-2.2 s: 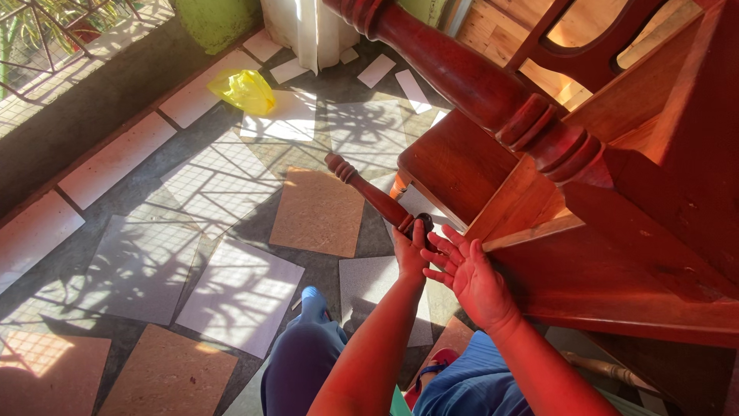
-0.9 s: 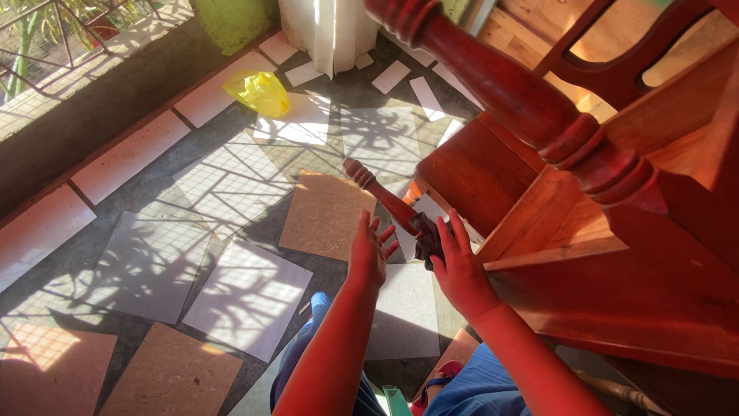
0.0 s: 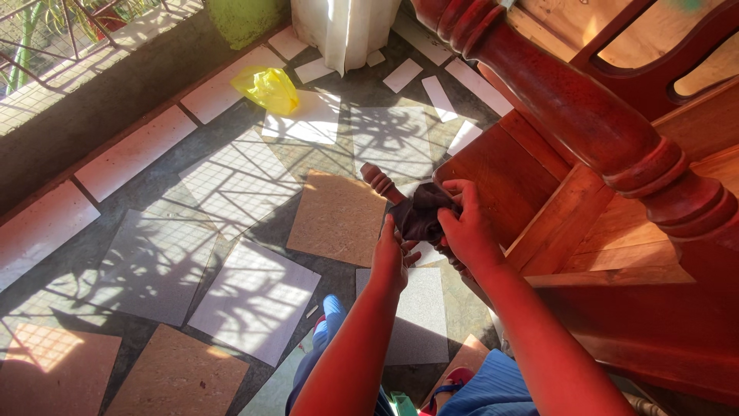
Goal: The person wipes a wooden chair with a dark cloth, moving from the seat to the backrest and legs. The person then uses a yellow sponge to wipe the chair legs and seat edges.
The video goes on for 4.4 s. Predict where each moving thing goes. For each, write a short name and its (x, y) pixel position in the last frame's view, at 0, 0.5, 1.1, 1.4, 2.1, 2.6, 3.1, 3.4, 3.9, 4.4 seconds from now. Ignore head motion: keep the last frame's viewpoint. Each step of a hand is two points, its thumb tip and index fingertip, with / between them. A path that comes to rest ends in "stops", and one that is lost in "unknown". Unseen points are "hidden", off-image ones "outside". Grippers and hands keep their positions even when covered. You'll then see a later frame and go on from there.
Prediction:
dark cloth: (423, 213) (396, 205) (407, 213) (391, 207) (469, 250) (458, 300) (531, 280) (543, 288) (532, 277) (536, 317)
left hand: (389, 217)/(404, 220) (380, 221)/(404, 225) (377, 222)/(387, 222) (369, 223)/(370, 215) (430, 216)/(434, 202) (437, 226)/(435, 208) (491, 294)/(489, 292) (490, 307)/(496, 295) (483, 295)/(488, 283) (518, 297)/(547, 306)
right hand: (443, 209)/(446, 185) (392, 216)/(404, 199) (407, 227)/(418, 213) (395, 221)/(401, 190) (467, 271)/(470, 257) (463, 310)/(454, 292) (509, 296)/(516, 291) (515, 303)/(516, 298) (515, 298)/(518, 293) (530, 325)/(529, 304)

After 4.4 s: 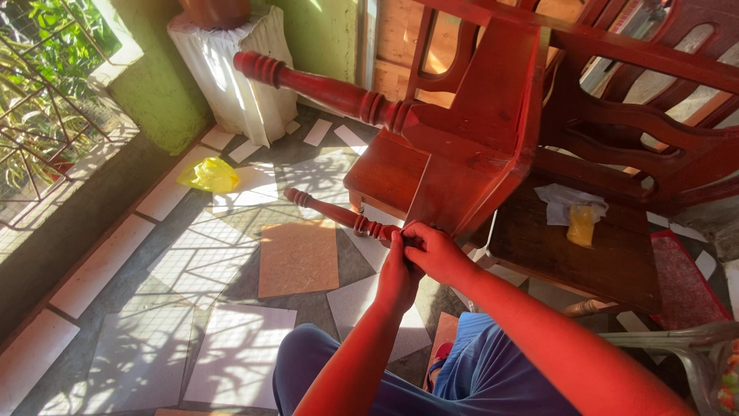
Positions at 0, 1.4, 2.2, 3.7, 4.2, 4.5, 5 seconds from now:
dark cloth: (412, 243) hidden (488, 159) (436, 198) (466, 181) (424, 174) (469, 161)
left hand: (394, 233)/(420, 234) (512, 164)/(506, 129) (489, 147)/(480, 124) (427, 201)/(424, 181) (474, 189)/(462, 181) (428, 168)/(416, 166) (465, 170)/(459, 150)
right hand: (408, 249)/(403, 235) (523, 144)/(525, 106) (522, 154)/(519, 113) (519, 130)/(515, 98) (517, 131)/(512, 100) (510, 137)/(504, 110) (510, 137)/(499, 113)

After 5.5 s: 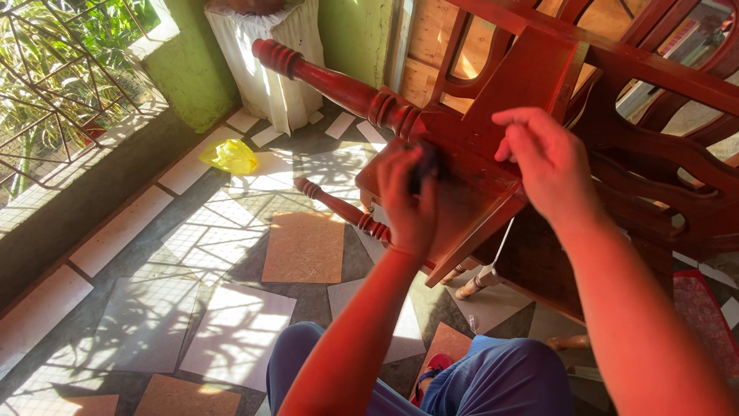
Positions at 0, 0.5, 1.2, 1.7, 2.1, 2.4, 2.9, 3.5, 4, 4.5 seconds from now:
dark cloth: (420, 165) (449, 226) (421, 225) (426, 215) (410, 245) (441, 221) (433, 240) (437, 187) (404, 241) (427, 239)
left hand: (430, 174)/(423, 154) (446, 230)/(453, 214) (424, 216)/(413, 212) (431, 210)/(416, 201) (411, 233)/(399, 232) (450, 220)/(432, 214) (431, 249)/(427, 238) (439, 192)/(426, 186) (407, 232)/(399, 235) (430, 243)/(420, 240)
right hand: (510, 131)/(495, 121) (496, 134)/(489, 119) (497, 134)/(489, 122) (502, 131)/(491, 122) (502, 128)/(491, 122) (505, 126)/(492, 120) (497, 127)/(483, 120) stops

